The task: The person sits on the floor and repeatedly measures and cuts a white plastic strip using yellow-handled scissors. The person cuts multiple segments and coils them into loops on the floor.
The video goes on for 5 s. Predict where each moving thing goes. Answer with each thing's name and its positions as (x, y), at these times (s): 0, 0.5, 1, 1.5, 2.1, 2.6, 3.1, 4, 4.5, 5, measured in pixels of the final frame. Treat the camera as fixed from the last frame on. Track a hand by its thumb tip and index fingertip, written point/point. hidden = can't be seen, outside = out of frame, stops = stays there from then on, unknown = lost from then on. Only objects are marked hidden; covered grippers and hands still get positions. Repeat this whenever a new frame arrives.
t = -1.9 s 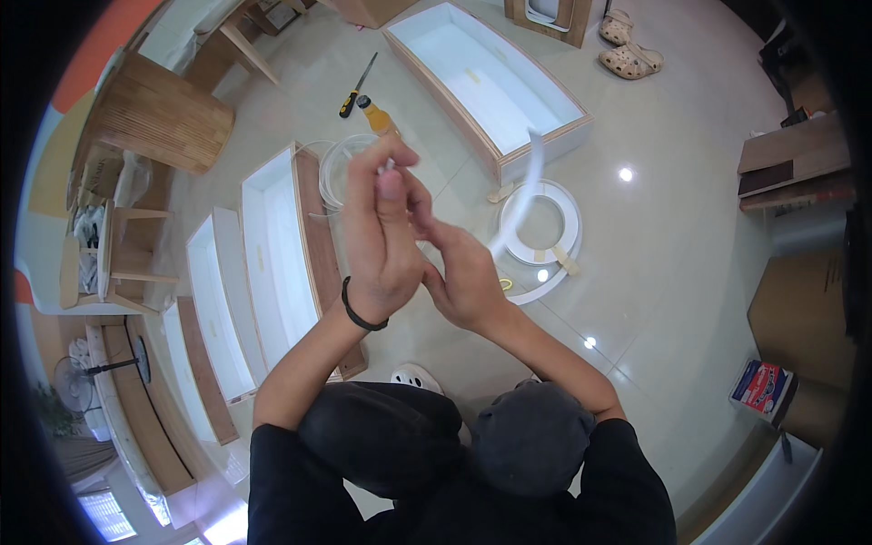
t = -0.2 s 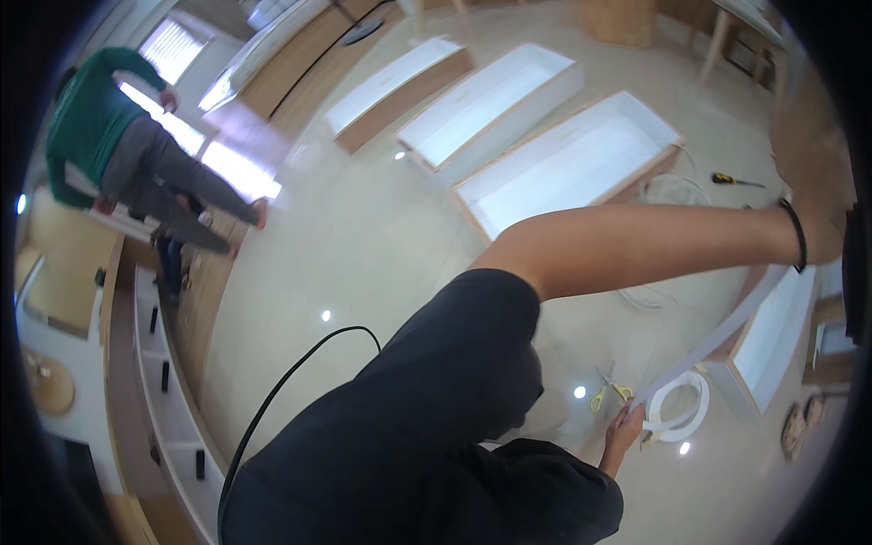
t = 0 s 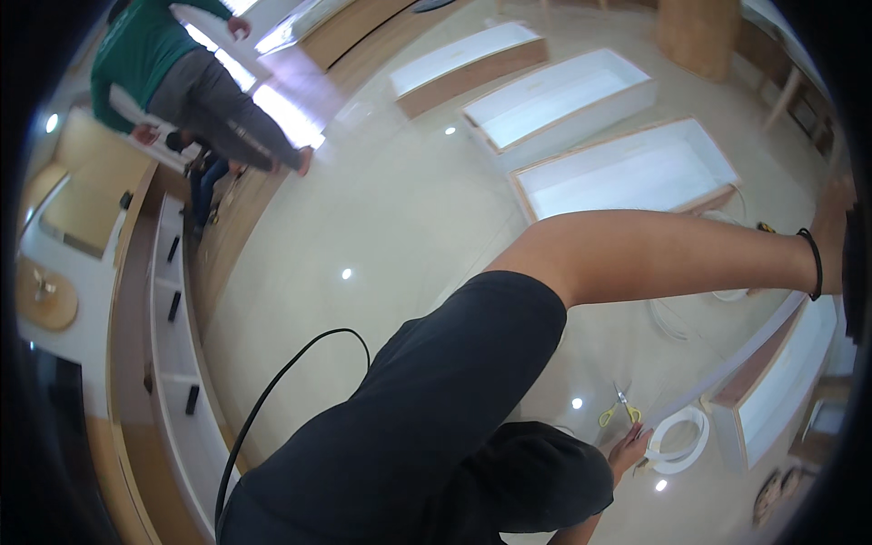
long white plastic strip: (729, 365) (654, 274) (624, 285) (615, 267) (622, 261) (607, 221) (627, 227) (602, 234) (599, 231) (596, 230)
right hand: (639, 426)/(643, 424) (659, 424)/(664, 422) (646, 432)/(654, 428) (635, 425)/(645, 413) (632, 401)/(634, 403) (634, 382)/(640, 378) (637, 376)/(624, 386) (641, 378)/(639, 382) (638, 376)/(639, 379) (635, 369)/(636, 373)

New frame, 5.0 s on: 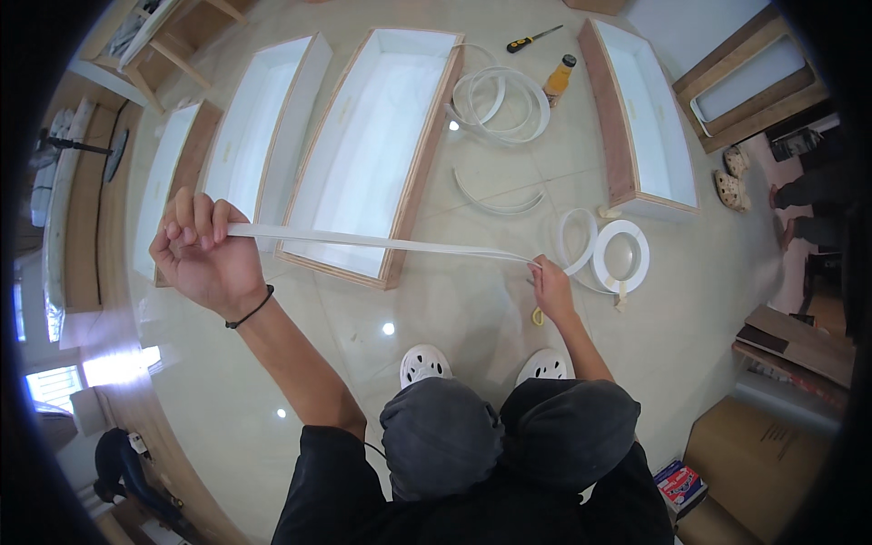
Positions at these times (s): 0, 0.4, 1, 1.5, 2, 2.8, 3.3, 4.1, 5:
long white plastic strip: (381, 243) (405, 250) (449, 257) (433, 212) (399, 219) (341, 228) (331, 227) (324, 205) (321, 214)
left hand: (167, 224)/(178, 240) (215, 162)/(218, 165) (299, 114)/(308, 120) (178, 125)/(192, 129) (112, 175)/(120, 183) (113, 208)/(123, 211) (132, 212)/(139, 217) (168, 203)/(159, 196) (174, 209)/(165, 205)
right hand: (531, 267)/(535, 268) (528, 287)/(540, 286) (569, 295)/(576, 290) (545, 278)/(549, 272) (529, 262)/(535, 258) (520, 254)/(524, 252) (521, 264)/(524, 265) (542, 273)/(543, 269) (542, 269)/(541, 262)

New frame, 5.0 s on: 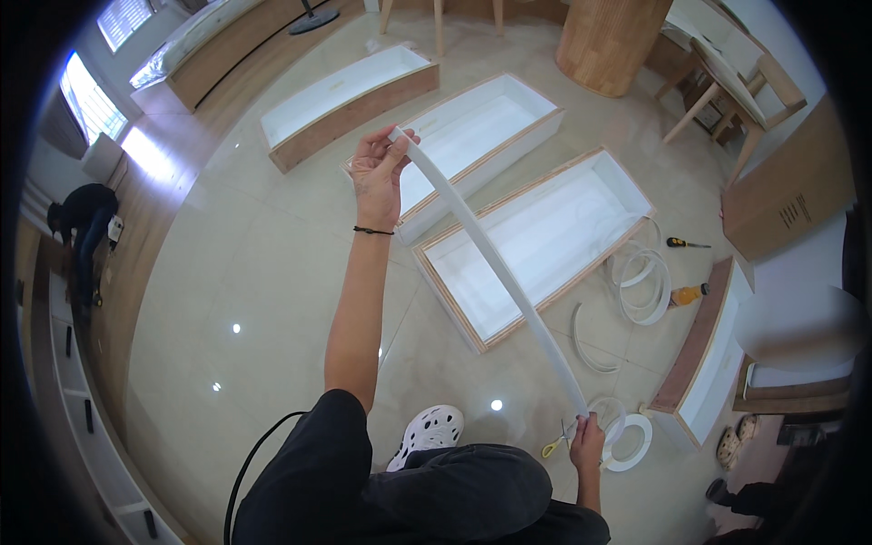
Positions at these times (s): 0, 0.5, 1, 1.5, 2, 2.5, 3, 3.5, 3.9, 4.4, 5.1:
long white plastic strip: (499, 266) (492, 267) (491, 282) (483, 293) (519, 313) (508, 316) (494, 353) (493, 402) (535, 388) (525, 365) (499, 353)
left hand: (402, 140)/(394, 127) (378, 143)/(375, 130) (345, 129)/(345, 115) (312, 117)/(321, 105) (368, 121)/(369, 114) (321, 165)/(330, 156) (293, 233)/(290, 210) (434, 385)/(389, 321) (465, 387)/(479, 356) (430, 343)/(436, 333) (262, 236)/(263, 222)
right hand: (582, 419)/(583, 414) (577, 398)/(581, 403) (571, 390)/(575, 385) (559, 394)/(548, 390) (565, 395)/(567, 389) (583, 405)/(585, 397) (581, 409)/(584, 402) (582, 422)/(584, 411) (597, 416)/(599, 407) (603, 418)/(604, 408) (594, 402)/(599, 388)

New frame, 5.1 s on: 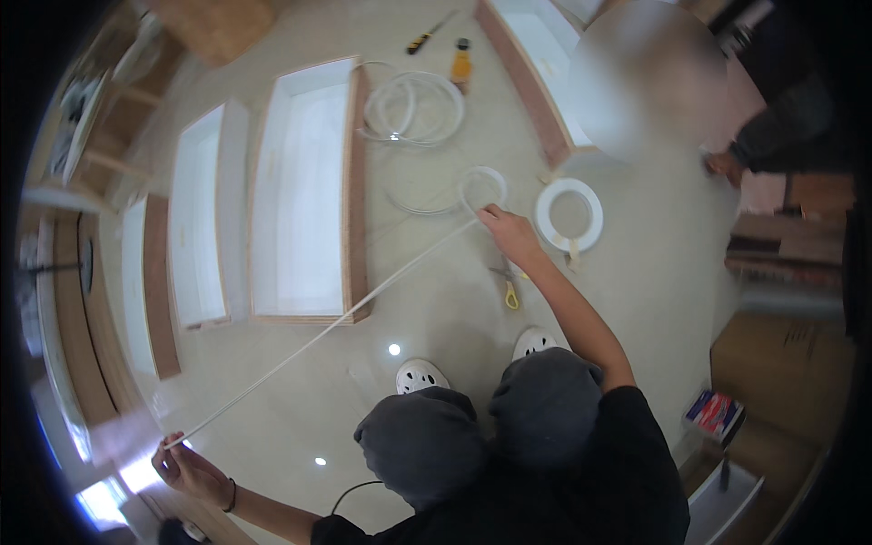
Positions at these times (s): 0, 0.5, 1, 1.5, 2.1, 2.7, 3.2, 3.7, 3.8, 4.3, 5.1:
yellow-handled scissors: (510, 287) (510, 287) (510, 287) (510, 287) (510, 287) (511, 292) (526, 286) (504, 284) (505, 276) (504, 270) (492, 311)
long white plastic strip: (334, 324) (372, 336) (464, 334) (452, 344) (455, 352) (416, 346) (406, 335) (395, 324) (400, 322) (392, 338) (453, 292)
left hand: (169, 448)/(160, 443) (245, 429)/(237, 420) (315, 404)/(311, 390) (447, 268)/(453, 279) (476, 265)/(485, 283) (438, 262)/(428, 282) (437, 251)/(445, 254) (437, 247)/(444, 249) (441, 249)/(446, 253) (450, 254)/(452, 261) (458, 295)/(465, 324)
right hand: (494, 229)/(483, 216) (479, 255)/(471, 246) (492, 296)/(489, 290) (469, 295)/(465, 287) (462, 313)/(463, 303) (515, 296)/(520, 273) (530, 299)/(524, 283) (502, 306)/(492, 282) (502, 304)/(493, 279) (507, 296)/(493, 278) (494, 346)/(483, 322)

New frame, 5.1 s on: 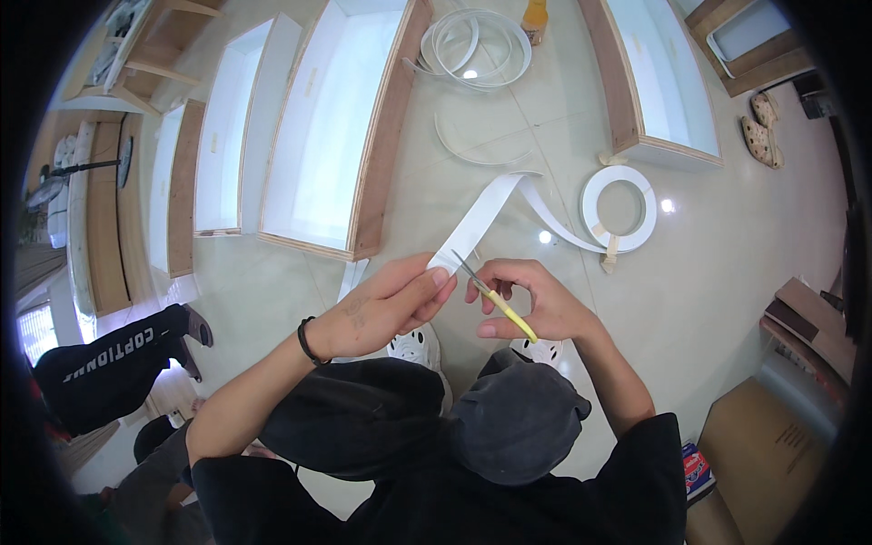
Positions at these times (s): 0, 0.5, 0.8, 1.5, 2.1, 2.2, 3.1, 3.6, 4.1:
yellow-handled scissors: (490, 293) (489, 290) (491, 291) (495, 305) (494, 311) (493, 311) (498, 325) (507, 304) (540, 295)
long white plastic strip: (443, 262) (442, 272) (445, 274) (454, 290) (458, 297) (458, 298) (465, 308) (443, 291) (333, 155)
left hand: (445, 268)/(448, 302) (451, 275)/(462, 302) (453, 274)/(472, 298) (459, 291)/(463, 322) (467, 299)/(464, 331) (467, 300)/(465, 332) (472, 313)/(466, 344) (444, 301)/(435, 332) (264, 36)/(282, 74)
right hand: (479, 334)/(477, 301) (476, 343)/(472, 308) (476, 346)/(474, 307) (483, 348)/(499, 320) (481, 355)/(507, 321) (482, 356)/(507, 322) (485, 360)/(518, 328) (501, 328)/(521, 296) (535, 309)/(548, 289)

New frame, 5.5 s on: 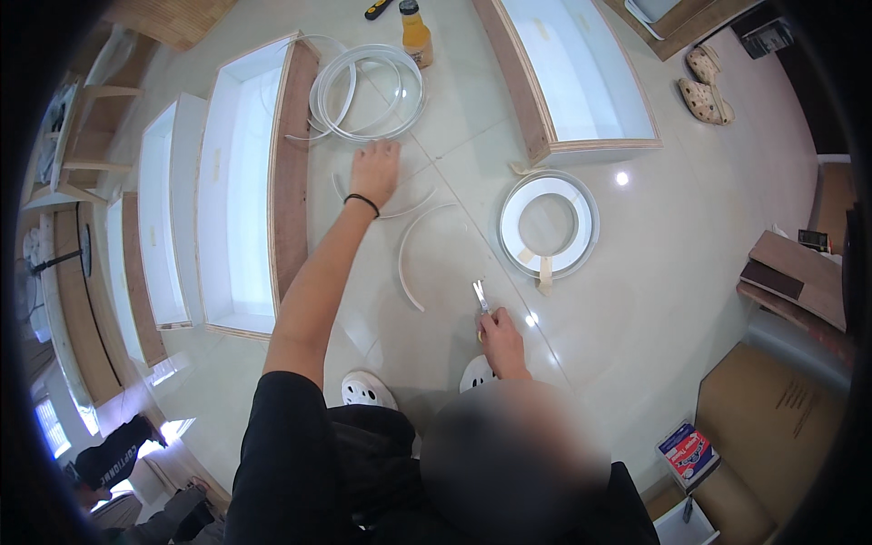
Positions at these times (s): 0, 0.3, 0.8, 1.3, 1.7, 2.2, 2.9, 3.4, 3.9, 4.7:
roll of white plastic strip: (546, 225) (546, 225) (546, 225) (546, 225) (546, 225) (546, 225) (569, 278) stops
curled white plastic strip: hidden (372, 124) (338, 47) (155, 111) (248, 375) (291, 356) (433, 368) (432, 355) (383, 354) (254, 378)
left hand: (390, 162)/(393, 148) (367, 143)/(373, 132) (299, 94)/(300, 84) (68, 131)/(79, 103) (207, 438)/(202, 418) (290, 405)/(311, 404) (395, 401)/(416, 411) (392, 364)/(415, 367) (316, 308)/(369, 314) (203, 343)/(218, 304)
right hand: (483, 333)/(484, 324) (480, 330)/(481, 321) (480, 326)/(484, 314) (457, 263)/(460, 251) (380, 160)/(378, 142) (454, 256)/(462, 233) (565, 265)/(584, 257) (538, 336)/(551, 324) (601, 331)/(609, 323) (335, 338)/(329, 291)

